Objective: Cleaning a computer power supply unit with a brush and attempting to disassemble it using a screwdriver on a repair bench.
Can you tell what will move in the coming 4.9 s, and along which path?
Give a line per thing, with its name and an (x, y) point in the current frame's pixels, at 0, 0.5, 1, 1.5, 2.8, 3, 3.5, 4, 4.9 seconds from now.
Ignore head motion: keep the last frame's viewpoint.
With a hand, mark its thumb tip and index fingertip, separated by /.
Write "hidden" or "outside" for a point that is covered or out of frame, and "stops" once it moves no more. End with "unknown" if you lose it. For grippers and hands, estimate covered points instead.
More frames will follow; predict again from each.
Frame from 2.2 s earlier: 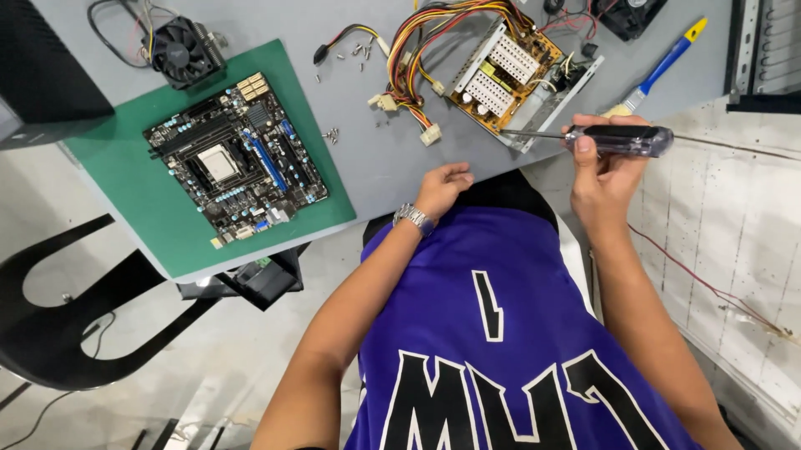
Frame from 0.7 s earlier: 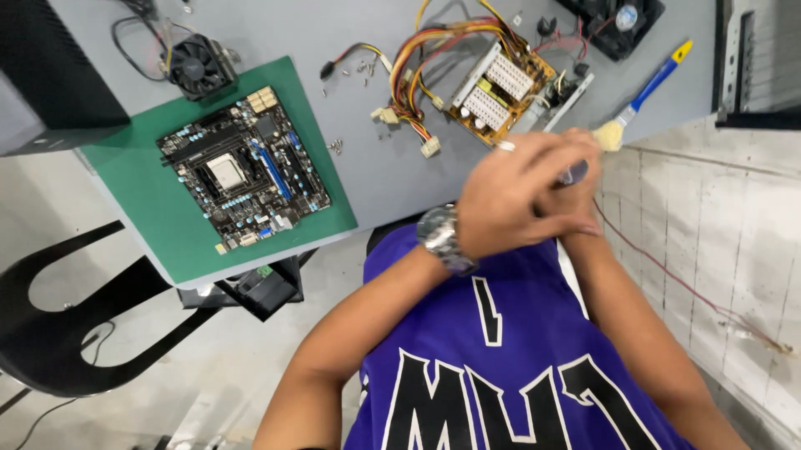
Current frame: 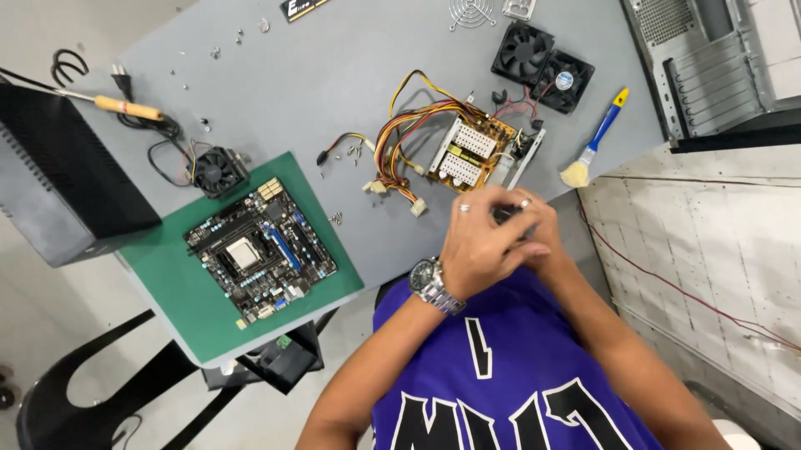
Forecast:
screwdriver with clear and black handle: (504, 215) (529, 203) (525, 190) (517, 198) (520, 195) (527, 196) (521, 196) (510, 212) (525, 202)
left hand: (546, 244)/(539, 216) (526, 191)/(552, 178) (523, 192)/(539, 180) (535, 218)/(541, 189) (480, 186)/(479, 159) (385, 220)/(385, 213) (390, 209)/(382, 197) (388, 203)/(385, 206) (390, 235)/(392, 223)
right hand: (491, 234)/(502, 206) (496, 219)/(505, 184) (497, 209)/(500, 178) (504, 208)/(505, 184) (493, 202)/(511, 183) (498, 193)/(527, 184) (521, 207)/(529, 174) (527, 221)/(509, 191) (569, 190)/(605, 166)

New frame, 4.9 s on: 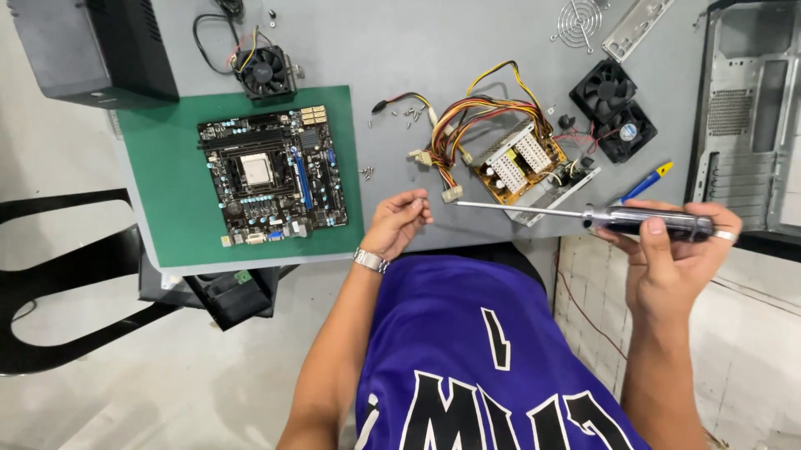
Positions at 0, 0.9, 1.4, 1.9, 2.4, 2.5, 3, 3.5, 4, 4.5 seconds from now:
screwdriver with clear and black handle: (598, 217) (576, 206) (624, 204) (677, 184) (770, 133) (755, 127) (702, 124) (698, 120) (697, 120) (688, 122)
small metal screw: hidden (447, 198) (484, 191) (594, 167) (655, 141) (655, 140) hidden hidden hidden hidden
left hand: (421, 206)/(427, 195) (441, 203)/(449, 194) (480, 194)/(484, 185) (589, 172)/(594, 158) (611, 216)/(580, 158) (571, 204)/(569, 158) (562, 201)/(550, 188) (566, 198)/(561, 165) (563, 203)/(548, 188) (560, 208)/(554, 171)
right hand: (653, 221)/(694, 211) (630, 207)/(671, 197) (682, 200)/(711, 197) (733, 178)/(750, 175) (790, 126)/outside (764, 125)/outside (706, 123)/(760, 92) (696, 123)/(738, 93) (693, 130)/(740, 96) (688, 129)/(733, 100)

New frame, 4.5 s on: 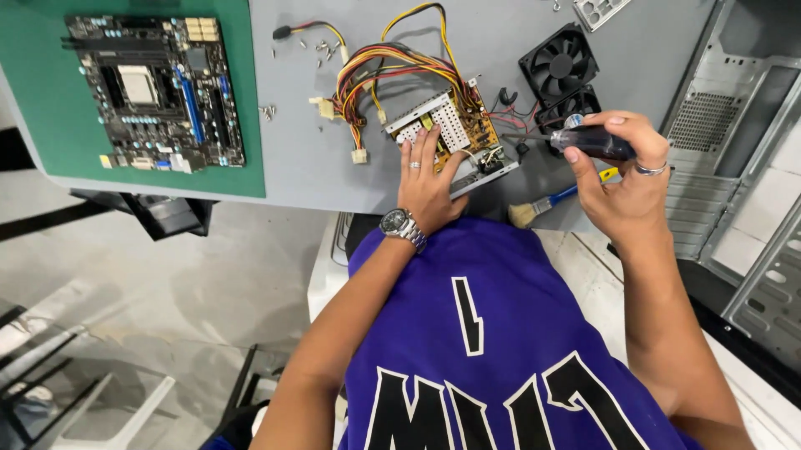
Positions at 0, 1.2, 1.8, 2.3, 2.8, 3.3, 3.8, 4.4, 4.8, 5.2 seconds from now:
screwdriver with clear and black handle: (568, 141) (563, 157) (628, 155) (652, 154) (661, 157) (623, 144) (598, 144) (580, 150) (544, 154) (542, 169)
small metal screw: hidden hidden (477, 137) (468, 146) (476, 164) (506, 136) hidden hidden hidden hidden
left hand: (465, 196)/(461, 155) (465, 196)/(459, 157) (468, 160)/(455, 131) (466, 155)/(471, 139) (478, 173)/(485, 154) (477, 193)/(448, 148) (475, 192)/(448, 159) (474, 192)/(447, 158) (484, 190)/(456, 139) (539, 176)/(548, 144)
right hand: (573, 148)/(615, 128) (563, 169)/(615, 159) (653, 168)/(748, 150) (711, 168)/(736, 137) (729, 159)/(731, 136) (638, 145)/(718, 135) (610, 147)/(677, 135) (579, 157)/(642, 142) (551, 164)/(566, 134) (537, 206)/(558, 143)

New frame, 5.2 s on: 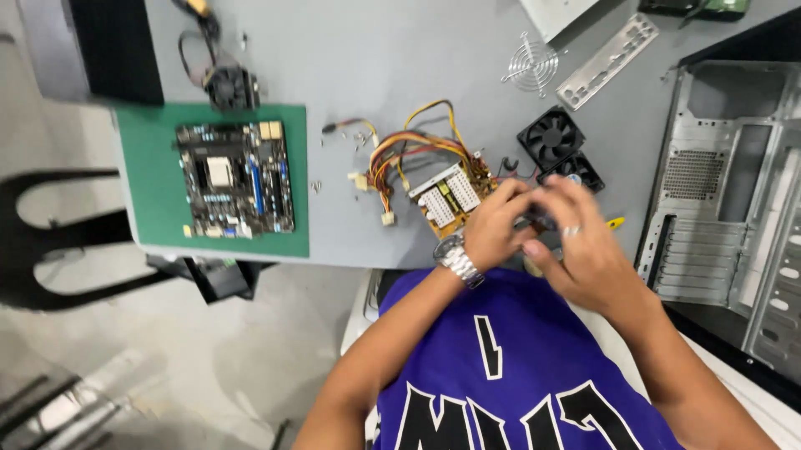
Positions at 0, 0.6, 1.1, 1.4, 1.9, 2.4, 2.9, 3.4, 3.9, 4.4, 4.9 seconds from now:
screwdriver with clear and black handle: (536, 215) (536, 235) (567, 231) (541, 229) (549, 217) (571, 202) (576, 198) (577, 198) (576, 198) (573, 211) (588, 215)
left hand: (540, 225)/(543, 197) (528, 238)/(557, 211) (545, 242)/(566, 215) (544, 244)/(557, 207) (552, 232)/(560, 201) (477, 204)/(481, 195) (488, 222)/(482, 207) (488, 222)/(478, 209) (487, 224)/(477, 210) (540, 221)/(532, 183) (525, 214)/(544, 196)
right hand: (527, 240)/(537, 191) (555, 261)/(534, 217) (545, 236)/(576, 203) (533, 250)/(556, 234) (553, 232)/(543, 201) (577, 209)/(599, 196) (588, 204)/(614, 192) (593, 204)/(625, 190) (597, 203)/(627, 190) (583, 223)/(616, 212) (609, 225)/(638, 228)

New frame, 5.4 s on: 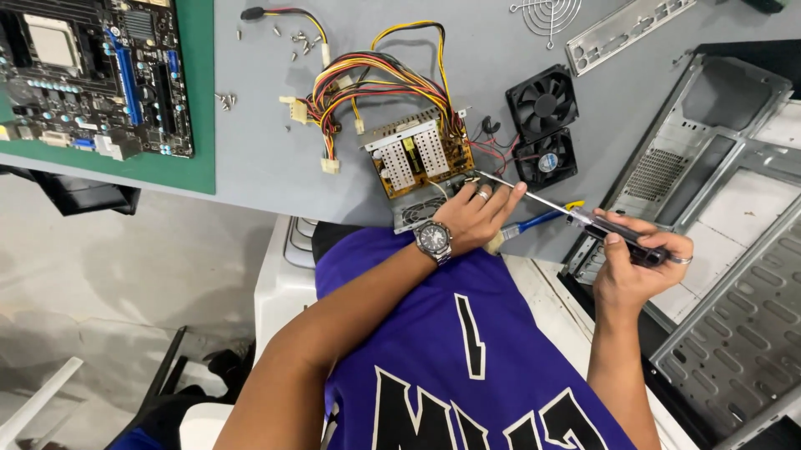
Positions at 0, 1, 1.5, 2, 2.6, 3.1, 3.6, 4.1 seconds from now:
screwdriver with clear and black handle: (582, 219) (661, 249) (652, 244) (639, 230) (593, 211) (581, 213) (565, 213) (546, 221)
small metal screw: (477, 171) (525, 194) (521, 192) (508, 173) hidden hidden hidden hidden
left hand: (502, 200)/(523, 184) (518, 203)/(529, 188) (514, 200)/(519, 187) (484, 222)/(470, 174) (464, 174)/(439, 140) (458, 156)/(434, 148) stops
right hand: (614, 232)/(648, 243) (723, 275)/(754, 277) (723, 272)/(754, 276) (688, 240)/(736, 260) (614, 213)/(651, 227) (597, 216)/(637, 232) (582, 217)/(617, 231) (549, 236)/(578, 236)

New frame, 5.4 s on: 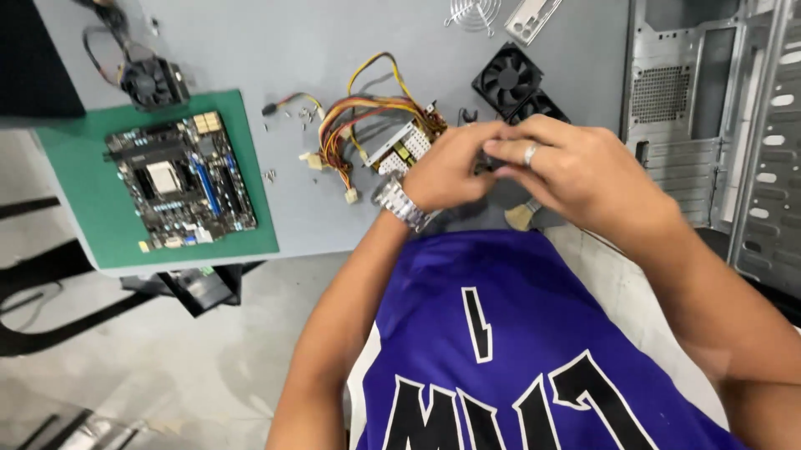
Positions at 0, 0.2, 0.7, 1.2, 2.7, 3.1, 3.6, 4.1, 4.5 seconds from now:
screwdriver with clear and black handle: (491, 160) (505, 151) (517, 147) (507, 155) (485, 143) (489, 158) (493, 158) (480, 161) (489, 157)
left hand: (497, 173)/(515, 151) (507, 175)/(516, 135) (505, 175)/(520, 135) (525, 183)/(525, 142) (312, 221)/(303, 205) (312, 193)/(298, 180) (310, 189)/(306, 185) (419, 208)/(414, 171) (411, 196)/(420, 170)
right hand: (503, 174)/(488, 145) (484, 164)/(536, 160) (486, 150)/(541, 144) (484, 160)/(530, 146) (511, 140)/(505, 129) (509, 144)/(516, 137) (503, 142)/(539, 148) (469, 174)/(512, 158) (492, 153)/(542, 162)

